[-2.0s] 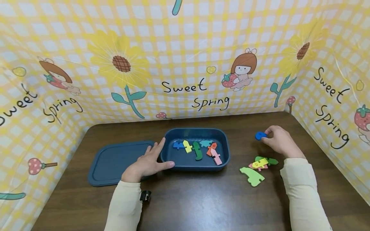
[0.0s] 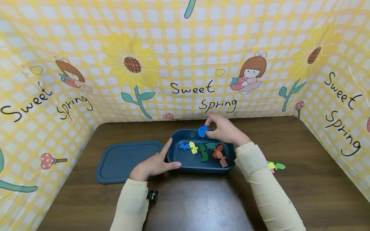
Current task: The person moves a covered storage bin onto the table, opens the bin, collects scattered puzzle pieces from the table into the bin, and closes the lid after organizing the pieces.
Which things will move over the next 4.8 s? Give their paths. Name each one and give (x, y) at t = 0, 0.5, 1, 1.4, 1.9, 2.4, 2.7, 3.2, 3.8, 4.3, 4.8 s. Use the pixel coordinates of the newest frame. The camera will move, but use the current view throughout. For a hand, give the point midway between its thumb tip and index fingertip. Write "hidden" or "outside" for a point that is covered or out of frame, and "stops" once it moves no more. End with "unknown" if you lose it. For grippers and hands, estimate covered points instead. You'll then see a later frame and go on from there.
dark blue puzzle piece: (204, 131) (194, 131) (185, 138) (184, 145) (184, 149) (183, 150) (181, 150) (181, 154) stops
right hand: (200, 130) (190, 129) (182, 136) (180, 143) (179, 147) (177, 148) (176, 148) (173, 146) (183, 134) (233, 135) (272, 162)

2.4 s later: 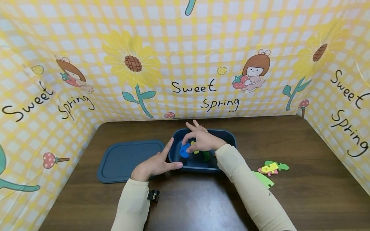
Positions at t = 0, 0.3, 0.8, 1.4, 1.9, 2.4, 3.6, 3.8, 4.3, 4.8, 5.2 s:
narrow green puzzle piece: (280, 166) (280, 166) (280, 166) (280, 166) (280, 166) (283, 166) (278, 156) (272, 154) stops
right hand: (179, 148) (178, 148) (175, 146) (185, 134) (235, 135) (276, 162) (270, 154) (262, 151) (265, 147) (263, 149) (263, 151)

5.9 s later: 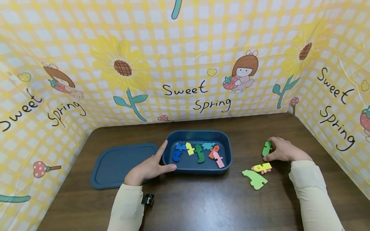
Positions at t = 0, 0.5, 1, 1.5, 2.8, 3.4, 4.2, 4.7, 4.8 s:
narrow green puzzle piece: (267, 149) (259, 143) (237, 142) (213, 143) (188, 145) (185, 146) (183, 154) (185, 159) (185, 159)
right hand: (258, 149) (250, 144) (229, 140) (206, 143) (180, 145) (177, 146) (176, 154) (180, 143) (184, 136)

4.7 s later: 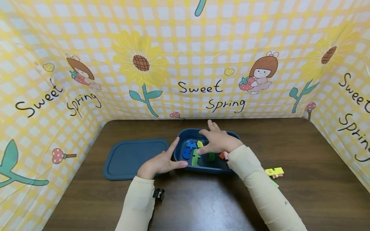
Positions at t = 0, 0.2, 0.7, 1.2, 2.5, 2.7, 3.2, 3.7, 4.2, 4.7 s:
yellow puzzle piece: (275, 171) (275, 171) (275, 171) (275, 171) (264, 157) (261, 152) (256, 150) (257, 159) stops
right hand: (192, 141) (197, 134) (239, 129) (274, 161) (254, 156) (251, 152) (246, 150) (246, 157) (244, 157) (248, 159)

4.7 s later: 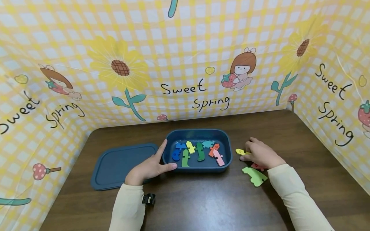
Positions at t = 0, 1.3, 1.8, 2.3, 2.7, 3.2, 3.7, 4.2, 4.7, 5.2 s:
yellow puzzle piece: (242, 152) (241, 154) (240, 153) (239, 146) (237, 142) (225, 141) (216, 139) (205, 140) (195, 144) (197, 148)
right hand: (236, 155) (233, 152) (233, 152) (232, 145) (229, 142) (218, 141) (209, 139) (198, 140) (187, 145) (190, 148)

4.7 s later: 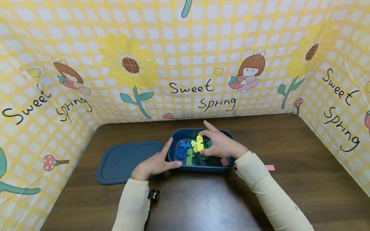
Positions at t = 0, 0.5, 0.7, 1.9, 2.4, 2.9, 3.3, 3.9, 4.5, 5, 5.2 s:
yellow puzzle piece: (200, 143) (202, 146) (202, 147) (199, 158) stops
pink puzzle piece: (269, 167) (269, 167) (269, 167) (269, 167) (269, 167) (265, 169) (263, 165) (269, 159) stops
right hand: (193, 143) (195, 147) (195, 147) (202, 140) (232, 135) (261, 168) (260, 165) (259, 159) stops

